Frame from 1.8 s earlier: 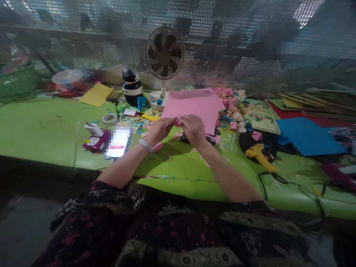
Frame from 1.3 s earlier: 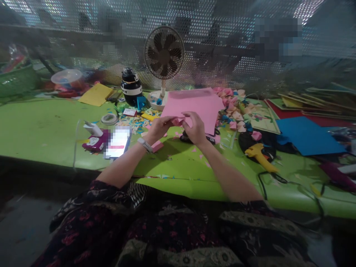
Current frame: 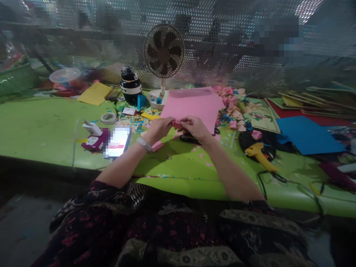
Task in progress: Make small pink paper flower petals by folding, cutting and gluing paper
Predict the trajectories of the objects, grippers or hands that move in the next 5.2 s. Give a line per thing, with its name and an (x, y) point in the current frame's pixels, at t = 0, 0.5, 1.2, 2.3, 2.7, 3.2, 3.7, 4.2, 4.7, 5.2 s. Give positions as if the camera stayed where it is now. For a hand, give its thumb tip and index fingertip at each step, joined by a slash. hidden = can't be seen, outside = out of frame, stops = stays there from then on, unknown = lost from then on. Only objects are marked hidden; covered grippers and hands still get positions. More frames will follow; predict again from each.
left hand: (171, 124)/(175, 123) (176, 129)/(182, 119) (176, 126)/(181, 116) (177, 120)/(174, 125) (175, 120)/(174, 124) (175, 122)/(175, 125) (174, 122)/(177, 123) (176, 124)/(178, 125) (180, 124)/(179, 125) (182, 125)/(181, 124)
right hand: (176, 122)/(178, 123) (178, 120)/(180, 120) (180, 120)/(181, 120) (185, 115)/(184, 118) (186, 115)/(185, 118) (183, 120)/(182, 118) (182, 124)/(178, 120) (185, 123)/(179, 119) (184, 122)/(177, 121) (182, 121)/(179, 122)

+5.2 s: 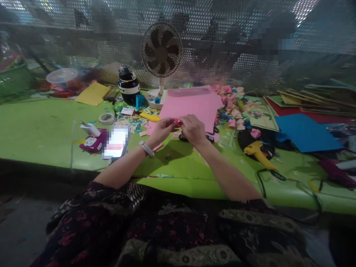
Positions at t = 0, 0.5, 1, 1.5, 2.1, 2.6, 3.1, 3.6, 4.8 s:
left hand: (180, 124)/(179, 123) (181, 124)/(180, 124) (179, 123)/(178, 120) (178, 121)/(176, 123) (174, 124)/(173, 127) (179, 123)/(177, 127) (177, 126)/(178, 123) (174, 117)/(173, 120) (176, 116)/(173, 121)
right hand: (181, 121)/(178, 121) (179, 122)/(175, 118) (177, 124)/(174, 115) (183, 120)/(177, 117) (184, 120)/(179, 120) (179, 121)/(177, 122) (176, 126)/(175, 117) (170, 132)/(170, 115) (178, 116)/(182, 125)

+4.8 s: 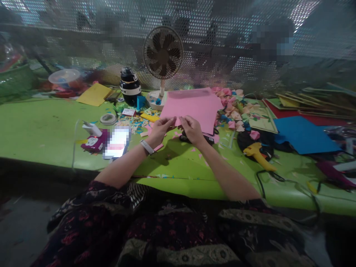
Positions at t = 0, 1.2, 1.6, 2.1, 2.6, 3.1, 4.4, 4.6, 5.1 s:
left hand: (177, 117)/(174, 122) (176, 117)/(174, 121) (172, 120)/(174, 114) (174, 120)/(172, 118) (176, 123)/(176, 122) (178, 125)/(180, 124) (182, 129)/(180, 120) (182, 128)/(179, 121) (179, 123)/(180, 118)
right hand: (179, 116)/(183, 126) (177, 118)/(182, 126) (181, 113)/(181, 122) (181, 115)/(181, 120) (181, 124)/(177, 122) (184, 123)/(179, 121) (178, 122)/(181, 116) (179, 123)/(181, 116) (178, 119)/(182, 116)

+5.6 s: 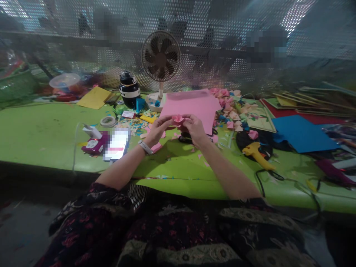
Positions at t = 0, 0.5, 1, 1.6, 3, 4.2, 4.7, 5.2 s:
folded pink paper petal: (178, 119) (177, 123) (176, 125) (177, 121) (172, 123) (173, 130) stops
small flat pink paper piece: (156, 148) (156, 148) (156, 148) (156, 148) (156, 148) (156, 148) (156, 148) (163, 145)
left hand: (174, 120)/(177, 118) (175, 122)/(174, 123) (174, 124)/(175, 125) (176, 122)/(175, 123) (170, 124)/(170, 129) (158, 147)/(161, 139) (167, 137)/(170, 129) (164, 142)/(164, 140)
right hand: (178, 120)/(182, 118) (178, 124)/(179, 120) (179, 125)/(176, 124) (180, 121)/(181, 120) (179, 122)/(179, 119) (223, 104)/(222, 105) (216, 132)/(215, 131) (217, 135)/(217, 135)

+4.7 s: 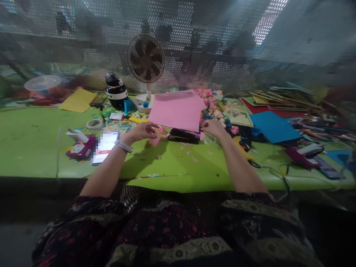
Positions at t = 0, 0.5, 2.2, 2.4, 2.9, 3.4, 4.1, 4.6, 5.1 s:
small flat pink paper piece: (154, 141) (152, 144) (154, 145) (154, 145) (155, 135) (160, 126) (167, 126) (166, 127) (151, 115)
black-handled scissors: hidden (203, 127) hidden (203, 117) (186, 117) (174, 121) (177, 122) (180, 119) (181, 118)
left hand: (156, 137)/(159, 129) (154, 142)/(154, 140) (154, 142)/(154, 141) (154, 141)/(154, 140) (155, 133)/(155, 130) (159, 124)/(157, 122) (160, 118)/(160, 130) (169, 132)/(166, 133) (158, 121)/(157, 122)

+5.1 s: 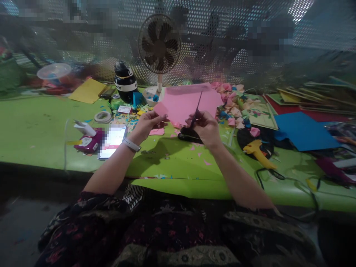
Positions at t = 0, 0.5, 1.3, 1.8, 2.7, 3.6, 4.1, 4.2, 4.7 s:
black-handled scissors: (195, 116) (179, 126) (178, 127) (178, 127) (177, 129) stops
left hand: (169, 117)/(167, 119) (168, 115)/(166, 117) (169, 116)/(167, 118) (170, 116)/(168, 117) (165, 111)/(164, 114) (166, 112)/(162, 117) (168, 114)/(165, 117) (169, 114)/(165, 118) (166, 117)/(169, 108)
right hand: (185, 121)/(191, 117) (174, 136)/(181, 133) (173, 136)/(177, 134) (172, 135)/(177, 135) (172, 136)/(178, 137) (171, 136)/(179, 138) stops

